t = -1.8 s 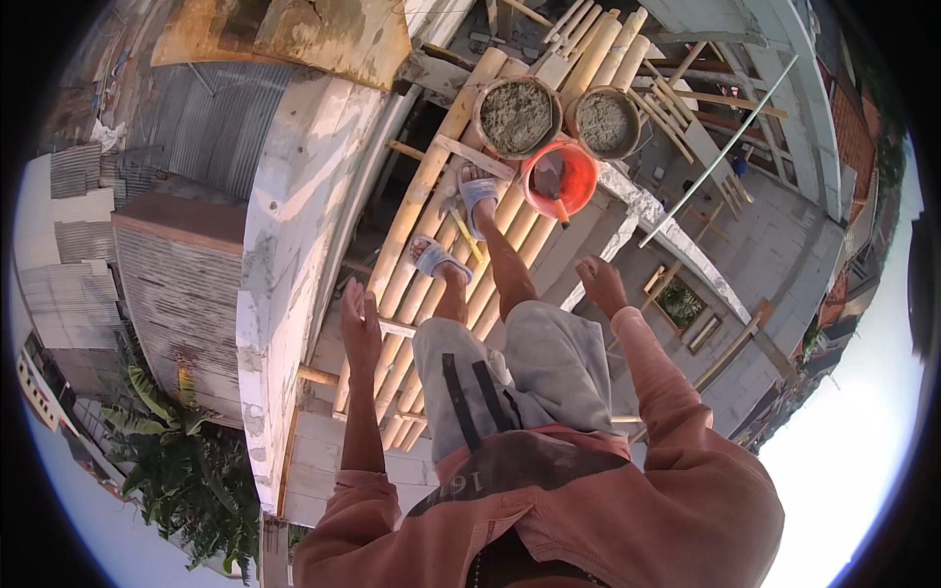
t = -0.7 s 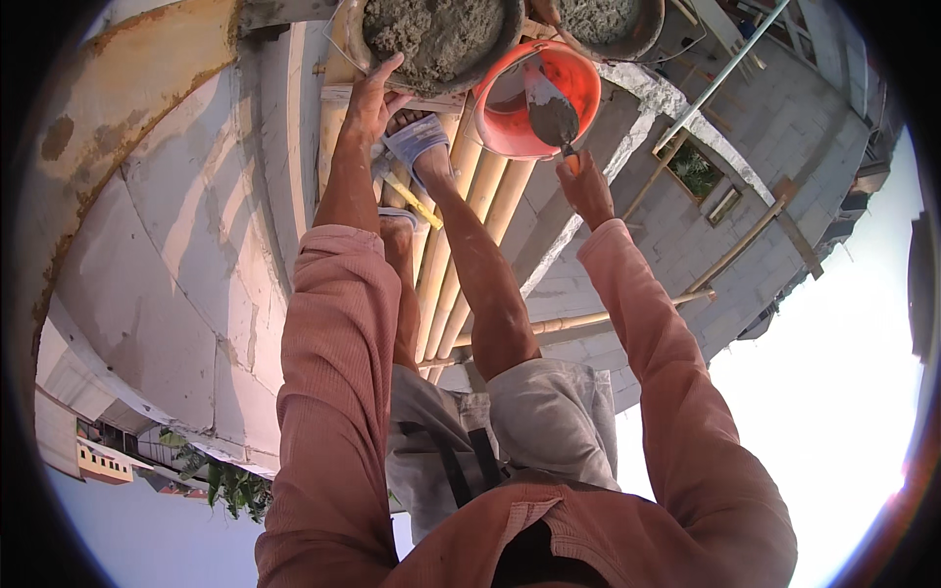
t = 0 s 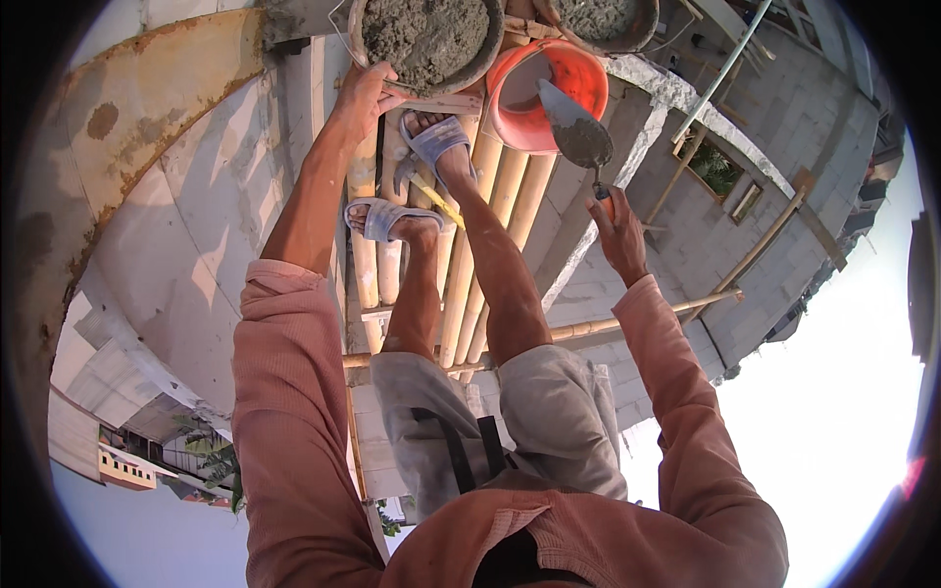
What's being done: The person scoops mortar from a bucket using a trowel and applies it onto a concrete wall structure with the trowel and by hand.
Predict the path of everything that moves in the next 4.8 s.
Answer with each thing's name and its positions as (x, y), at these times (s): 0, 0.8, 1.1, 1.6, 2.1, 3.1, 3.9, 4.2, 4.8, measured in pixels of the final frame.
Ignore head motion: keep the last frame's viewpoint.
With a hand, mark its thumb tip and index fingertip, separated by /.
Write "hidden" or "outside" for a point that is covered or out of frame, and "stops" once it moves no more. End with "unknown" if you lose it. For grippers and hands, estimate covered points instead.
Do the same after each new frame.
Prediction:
mortar-coated reddish bucket: (426, 38) (346, 308) (340, 356) (331, 392) (353, 409) (381, 420) (376, 406) stops
trowel with orange handle: (585, 144) (383, 365) (383, 478) (229, 551) (183, 509) (385, 475) (326, 529) (104, 398) (199, 513)
left hand: (394, 67)/(393, 69) (359, 397)/(354, 361) (368, 440)/(365, 410) (368, 457)/(352, 428) (392, 471)/(381, 443) (422, 485)/(407, 451) (410, 466)/(400, 440) stops
right hand: (591, 200)/(602, 193) (440, 359)/(432, 313) (456, 462)/(444, 415) (294, 579)/(315, 549) (222, 547)/(239, 531) (423, 463)/(396, 433) (403, 548)/(386, 497) (120, 450)/(147, 448) (259, 558)/(276, 532)

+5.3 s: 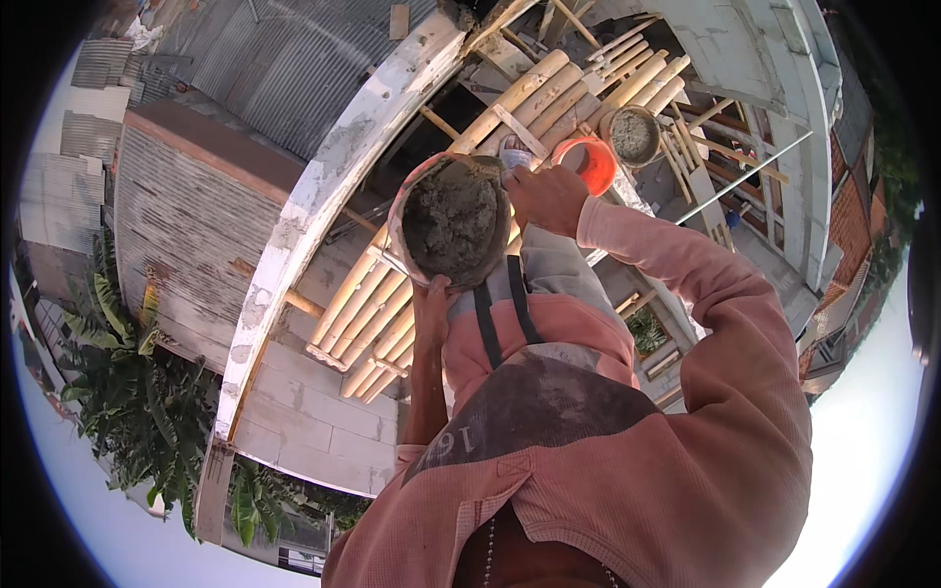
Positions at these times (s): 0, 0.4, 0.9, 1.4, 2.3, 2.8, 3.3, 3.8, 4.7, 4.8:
mortar-coated reddish bucket: (450, 220) (451, 226) (462, 220) (433, 232) (432, 242) (442, 236) (460, 221) (460, 224) (418, 234) (421, 240)
trowel with orange handle: (491, 173) (498, 229) (501, 241) (462, 121) (465, 62) (486, 110) (492, 167) (485, 226) (471, 37) (460, 31)
left hand: (443, 276)/(435, 262) (449, 282)/(440, 271) (450, 281)/(445, 267) (435, 289)/(433, 284) (437, 299)/(433, 288) (443, 295)/(434, 284) (453, 279)/(447, 272) (457, 280)/(454, 272) (424, 294)/(419, 278) (423, 299)/(419, 284)
right hand: (527, 201)/(523, 186) (511, 247)/(503, 230) (531, 261)/(527, 240) (502, 141)/(488, 156) (490, 76)/(482, 89) (521, 145)/(507, 148) (530, 193)/(523, 173) (505, 233)/(502, 219) (496, 57)/(480, 72) (485, 42)/(467, 52)

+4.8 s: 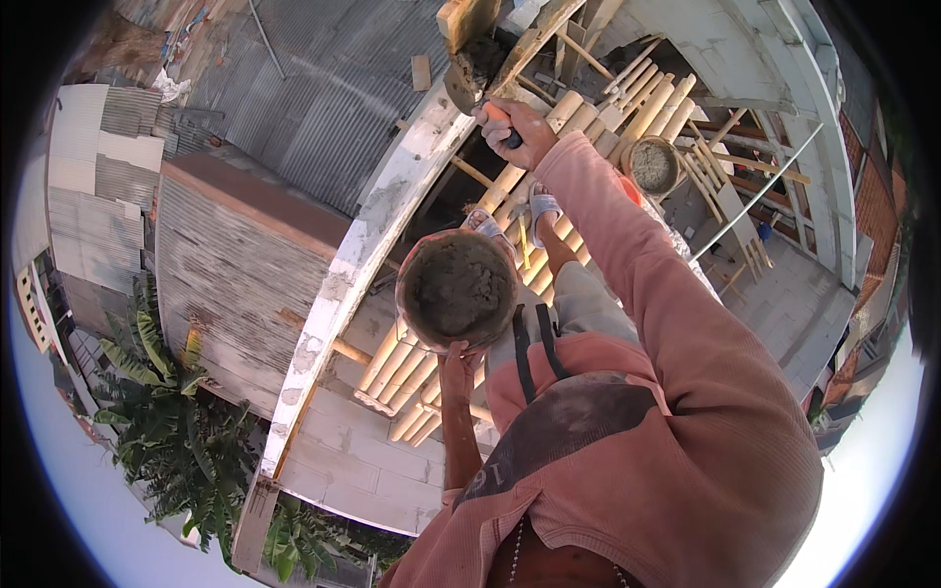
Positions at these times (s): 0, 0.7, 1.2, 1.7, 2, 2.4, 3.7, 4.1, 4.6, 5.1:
mortar-coated reddish bucket: (457, 290) (479, 272) (496, 274) (494, 257) (483, 248) (452, 269) (480, 251) (484, 240) (426, 265) (436, 290)
trowel with orange handle: (469, 94) (518, 231) (527, 278) (529, 272) (526, 262) (487, 184) (511, 219) (513, 264) (484, 169) (471, 218)
left hand: (463, 344)/(458, 330) (477, 329)/(466, 317) (487, 328)/(477, 314) (482, 317)/(483, 304) (473, 307)/(472, 294) (455, 323)/(452, 311) (475, 310)/(466, 293) (478, 300)/(473, 285) (433, 322)/(422, 309) (442, 342)/(429, 325)
right hand: (493, 102)/(479, 113) (560, 260)/(554, 245) (547, 279)/(548, 270) (560, 278)/(552, 261) (555, 275)/(549, 259) (516, 198)/(518, 218) (535, 237)/(534, 225) (539, 272)/(534, 260) (526, 173)/(517, 189) (521, 227)/(510, 242)

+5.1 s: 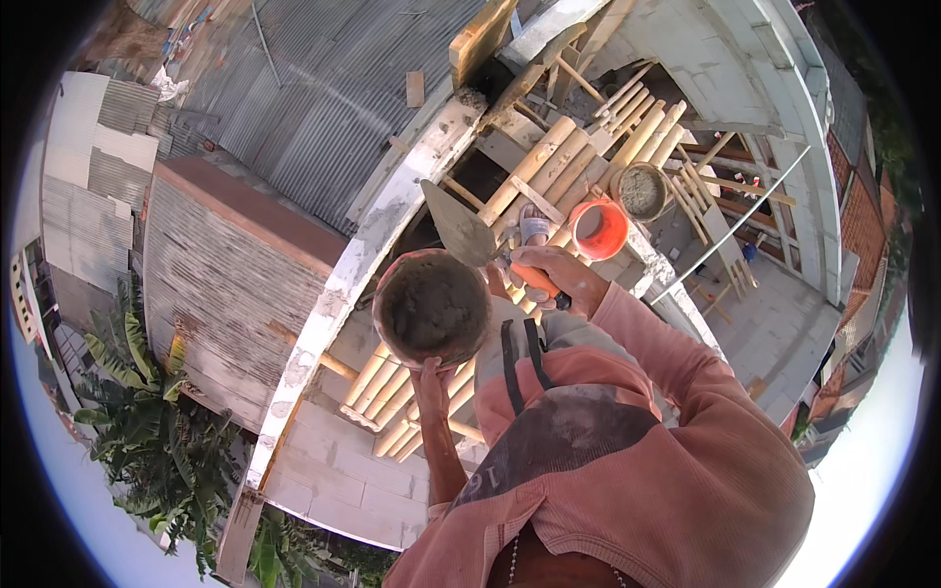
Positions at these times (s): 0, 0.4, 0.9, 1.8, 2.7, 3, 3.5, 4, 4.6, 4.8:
mortar-coated reddish bucket: (432, 309) (461, 280) (456, 269) (421, 283) (441, 294) (445, 297) (442, 343) stops
trowel with orange handle: (473, 243) (497, 227) (499, 231) (476, 258) (496, 213) (489, 134) (479, 98) (485, 89) (477, 107) (464, 105)
left hand: (437, 359)/(425, 342) (452, 332)/(444, 316) (450, 328)/(437, 311) (431, 336)/(418, 323) (444, 347)/(432, 334) (453, 348)/(445, 336) (453, 390)/(436, 378) (456, 397)/(442, 384) stops
right hand: (521, 253)/(509, 267) (532, 265)/(524, 242) (550, 275)/(540, 251) (514, 269)/(504, 272) (518, 253)/(515, 256) (452, 156)/(453, 157) (433, 105)/(462, 90) (461, 75)/(455, 82) (447, 100)/(449, 100) (454, 97)/(454, 99)

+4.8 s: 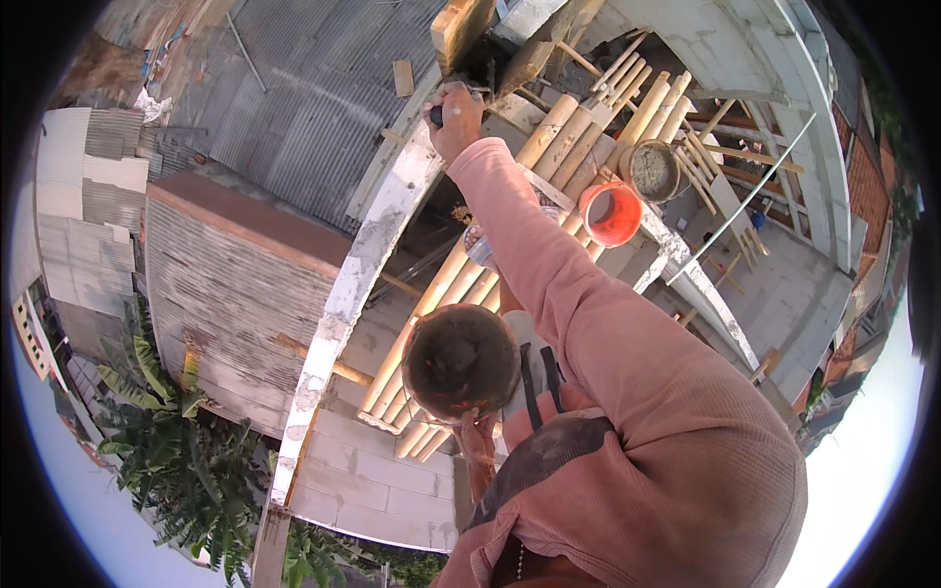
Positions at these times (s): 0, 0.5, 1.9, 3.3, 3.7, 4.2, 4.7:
mortar-coated reddish bucket: (460, 363) (459, 374) (455, 301) (427, 325) (449, 342) (452, 304) (449, 337)
trowel with orange handle: (459, 96) (450, 97) (518, 267) (487, 189) (494, 165) (501, 256) (560, 141)
left hand: (475, 412)/(464, 401) (476, 419)/(464, 406) (461, 359)/(443, 345) (445, 386)/(427, 370) (465, 400)/(446, 385) (458, 364)/(445, 348) (454, 396)/(438, 382)
right hand: (446, 87)/(447, 90) (452, 73)/(452, 73) (564, 305)/(557, 271) (553, 188)/(543, 212) (551, 185)/(527, 194) (557, 294)/(547, 279) (546, 140)/(543, 146)

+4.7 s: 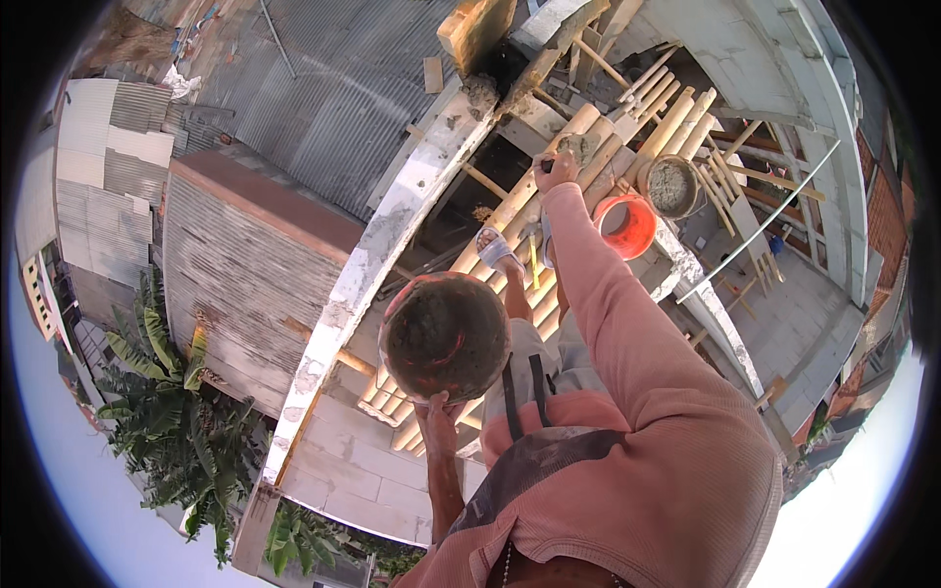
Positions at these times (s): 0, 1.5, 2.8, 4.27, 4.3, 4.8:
mortar-coated reddish bucket: (444, 337) (469, 277) (451, 287) (396, 344) (399, 342) (411, 346)
trowel with orange handle: (569, 150) (509, 236) (494, 239) (471, 188) (473, 187) (484, 150)
left hand: (443, 395)/(430, 380) (451, 348)/(450, 333) (446, 356)/(439, 329) (412, 403)/(402, 387) (414, 402)/(404, 385) (424, 406)/(408, 388)
right hand: (555, 148)/(551, 154) (538, 282)/(534, 254) (553, 293)/(545, 261) (527, 204)/(502, 221) (530, 208)/(506, 225) (502, 169)/(499, 185)

